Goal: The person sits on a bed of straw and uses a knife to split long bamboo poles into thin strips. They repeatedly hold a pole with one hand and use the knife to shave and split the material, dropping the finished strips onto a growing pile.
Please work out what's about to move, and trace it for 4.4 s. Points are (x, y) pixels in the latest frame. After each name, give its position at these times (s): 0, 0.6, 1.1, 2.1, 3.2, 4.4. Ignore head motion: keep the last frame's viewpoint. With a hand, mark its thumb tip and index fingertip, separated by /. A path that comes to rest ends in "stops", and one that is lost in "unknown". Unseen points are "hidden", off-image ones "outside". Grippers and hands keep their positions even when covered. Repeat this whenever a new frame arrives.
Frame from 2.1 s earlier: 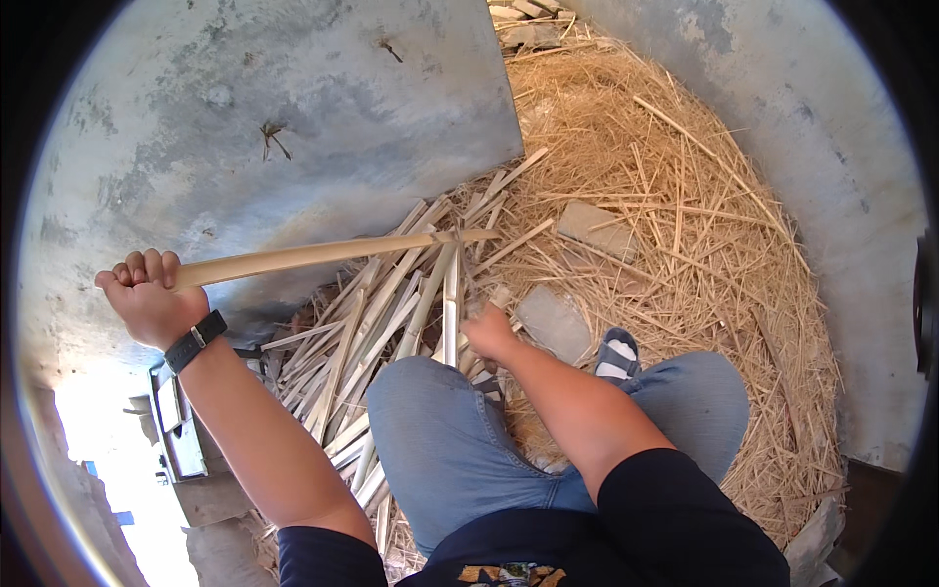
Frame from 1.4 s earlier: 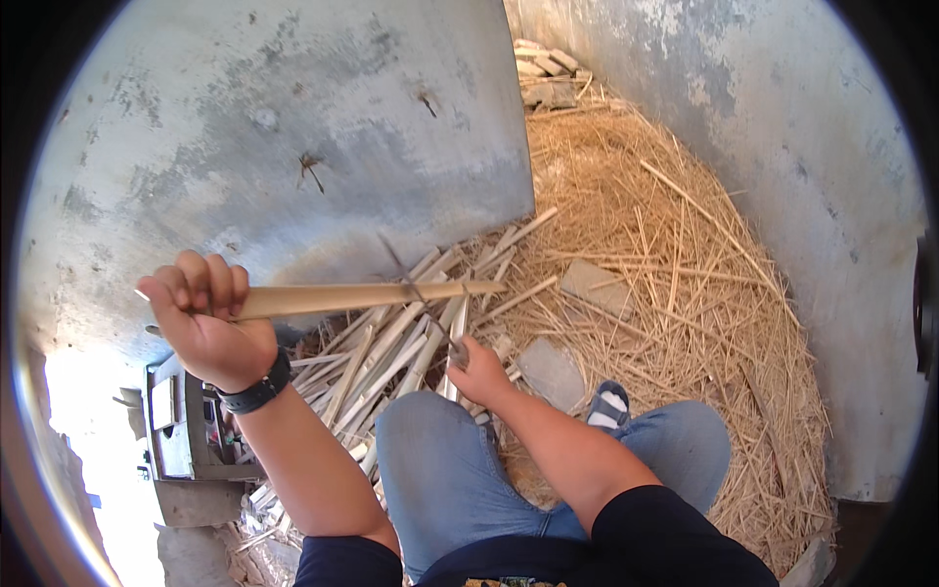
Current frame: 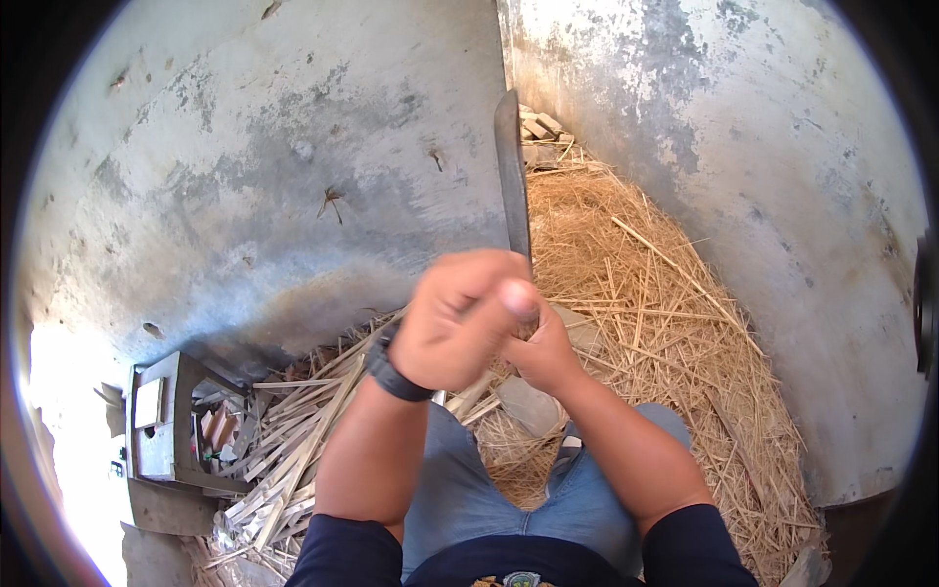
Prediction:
long machete knife: (514, 198) (577, 210) (580, 218) (492, 230) (459, 323) (454, 352)
narrow split bamboo strip: (461, 295) (547, 296) (549, 292) (435, 330) (373, 285) (352, 302)
right hand: (491, 328)/(499, 297) (524, 314)/(532, 301) (529, 314)/(544, 303) (465, 336)/(475, 313) (462, 376)/(472, 363) (458, 393)/(471, 382)

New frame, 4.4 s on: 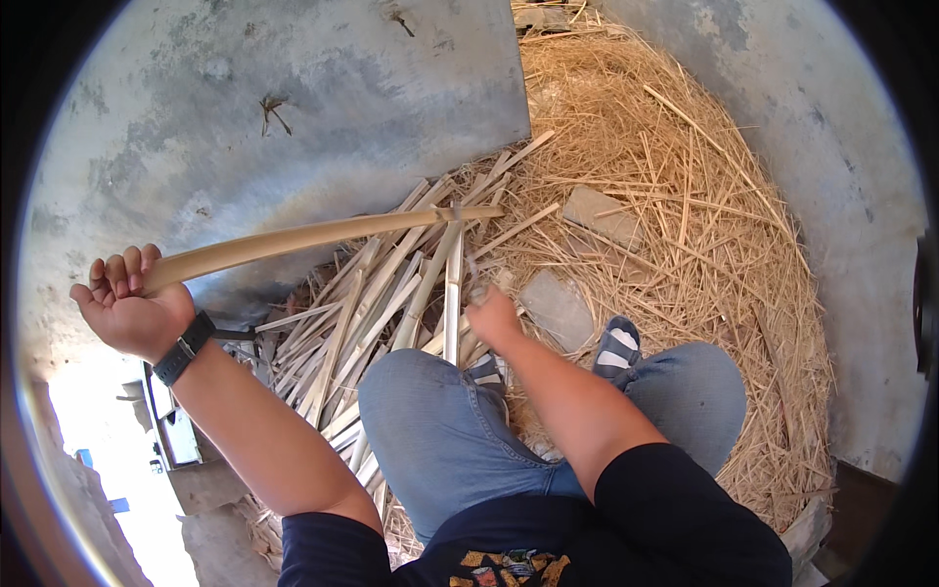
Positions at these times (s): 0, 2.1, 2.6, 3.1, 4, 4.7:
long machete knife: (467, 252) (499, 240) (459, 243) (507, 285) (516, 278) (506, 281)
narrow split bamboo strip: (308, 235) (321, 241) (335, 258) (343, 254) (340, 252) (342, 262)
left hand: (81, 288)/(106, 266) (46, 286)/(59, 263) (73, 274)/(97, 249) (94, 273)/(116, 254) (77, 259)/(102, 260) (82, 277)/(108, 284)
right hand: (475, 304)/(490, 287) (489, 295)/(507, 284) (480, 318)/(496, 300) (495, 324)/(511, 311) (508, 309)/(520, 305) (500, 315)/(513, 302)

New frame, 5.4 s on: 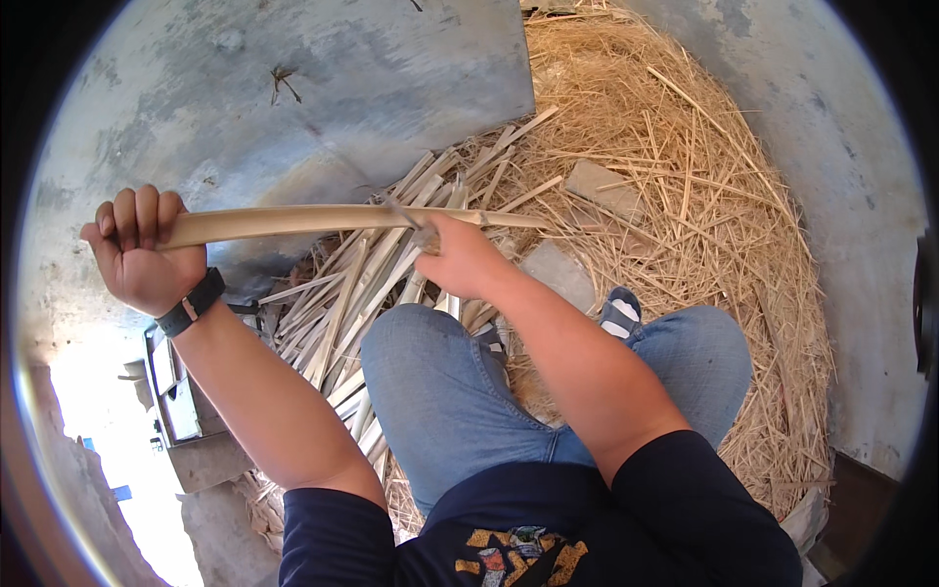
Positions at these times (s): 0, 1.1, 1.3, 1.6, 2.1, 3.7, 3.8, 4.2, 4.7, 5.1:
long machete knife: (393, 210) (509, 248) (495, 232) (543, 252) (476, 205) (438, 208) (465, 214) (403, 228) (506, 257) (558, 160)
narrow split bamboo strip: (323, 217) (340, 210) (343, 216) (341, 208) (341, 207) (319, 222) (321, 216) (340, 237) (355, 228) (351, 211)
left hand: (91, 219)/(118, 229) (100, 205)/(124, 213) (97, 221)/(120, 230) (93, 202)/(118, 215) (97, 198)/(121, 202) (105, 222)/(130, 221) (104, 218)/(131, 216) (132, 265)/(146, 261) (114, 240)/(133, 247) (75, 338)/(94, 357)
right hand: (434, 259)/(437, 228) (501, 280)/(510, 266) (497, 273)/(508, 264) (516, 278)/(523, 275) (478, 261)/(487, 247) (468, 269)/(478, 248) (474, 267)/(484, 249) (459, 286)/(463, 262) (492, 288)/(504, 272) (518, 190)/(520, 192)

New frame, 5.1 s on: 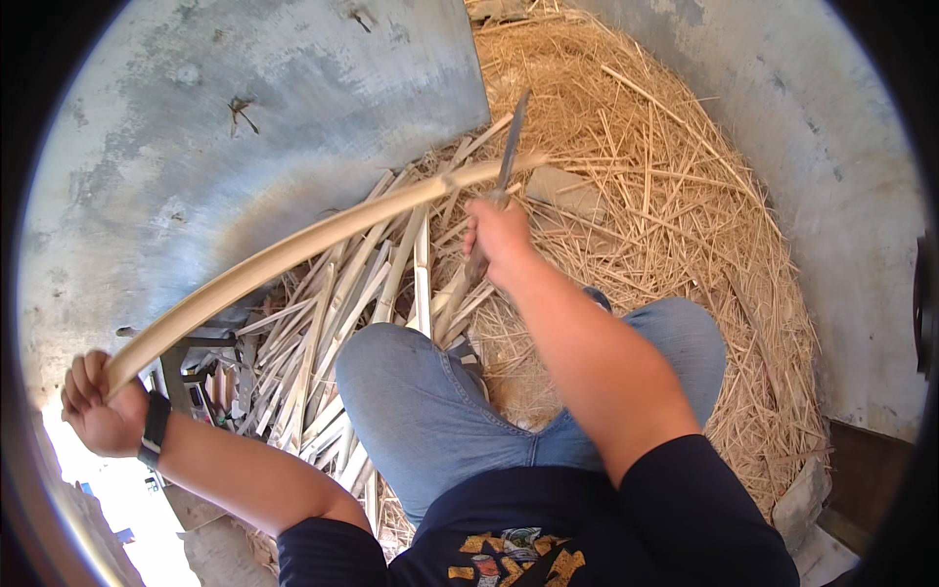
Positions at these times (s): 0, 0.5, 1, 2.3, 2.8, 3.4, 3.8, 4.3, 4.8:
long machete knife: (506, 169) (573, 71) (574, 9) (577, 74) (560, 113) (547, 82) (581, 72) (448, 148) (478, 118)
narrow split bamboo strip: (308, 242) (383, 215) (509, 136) (438, 127) (461, 149) (441, 146) (448, 143) (455, 153) (465, 145)
left hand: (62, 392)/(81, 410) (124, 411)/(133, 396) (414, 242)/(389, 205) (396, 202)/(379, 206) (410, 220)/(396, 220) (382, 220)/(368, 217) (390, 223)/(371, 230) (409, 215)/(386, 223) (417, 211)/(394, 220)
right hand: (469, 203)/(472, 205) (527, 117)/(530, 115) (525, 98)/(532, 92) (604, 135)/(612, 118) (573, 151)/(573, 131) (582, 144)/(581, 120) (599, 148)/(600, 133) (553, 161)/(557, 148) (562, 147)/(574, 137)

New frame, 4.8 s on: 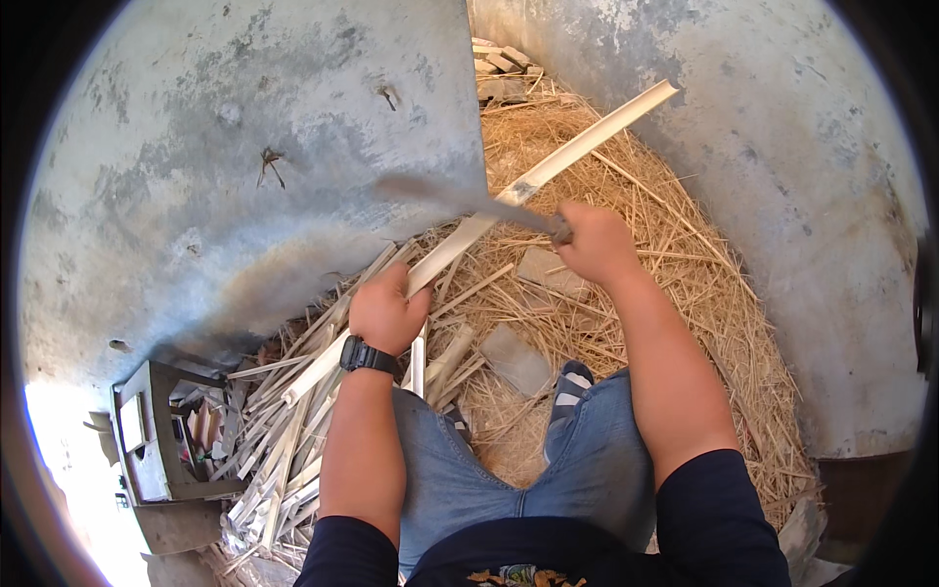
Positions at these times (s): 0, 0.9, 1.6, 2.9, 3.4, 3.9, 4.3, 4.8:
long machete knife: (484, 207) (494, 193) (639, 160) (669, 228) (671, 225) (670, 228) (658, 223) (634, 192)
narrow split bamboo strip: (472, 230) (453, 239) (461, 256) outside outside stops
wide split bamboo piece: hidden hidden hidden (366, 491) (366, 491) (372, 490) (352, 484) (238, 416)
left hand: (426, 285)/(405, 291) (419, 295)/(400, 306) (402, 302)/(387, 301) outside (370, 547)/(349, 543) (363, 516)/(343, 504) (340, 517)/(321, 504) (178, 437)/(172, 417)
right hand: (554, 235)/(564, 226) (557, 246)/(558, 239) (617, 220)/(624, 217) (650, 224)/(655, 236) (651, 228)/(658, 239) (650, 235)/(657, 245) (638, 235)/(646, 245) (611, 219)/(622, 230)

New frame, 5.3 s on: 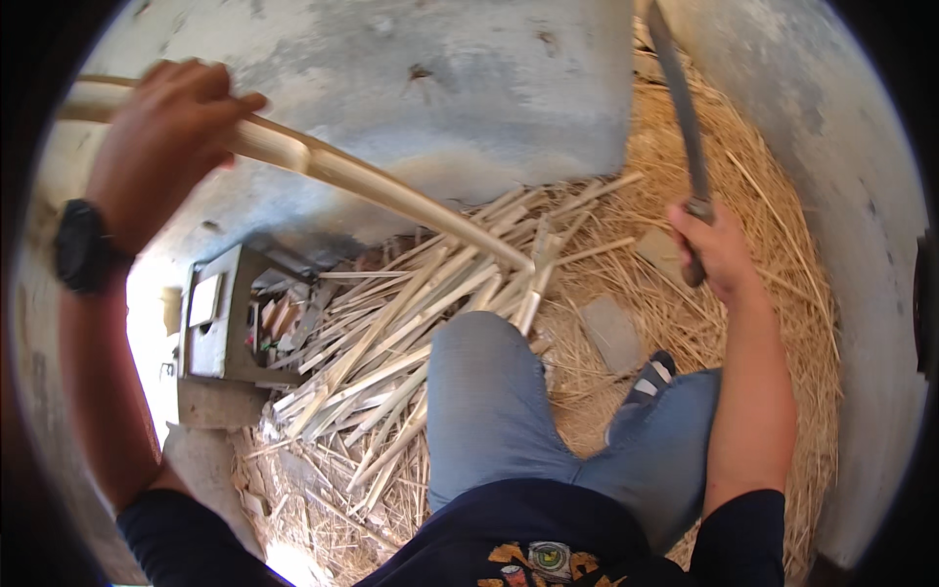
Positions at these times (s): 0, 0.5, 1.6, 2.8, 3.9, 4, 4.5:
long machete knife: (690, 139) (629, 135) (647, 137) (704, 134) (682, 123) (667, 199) (657, 219)
wide split bamboo piece: (330, 166) (521, 138) (437, 84) (598, 106) (571, 113) (586, 109) (604, 118)
left hand: (218, 143)/(249, 101) (497, 141)/(507, 116) unknown
right hand: (669, 208)/(677, 213) (612, 227)/(612, 199) (621, 222)/(633, 216) (677, 254)/(678, 245) (664, 243)/(666, 224) (645, 249)/(658, 233) (639, 249)/(648, 234)

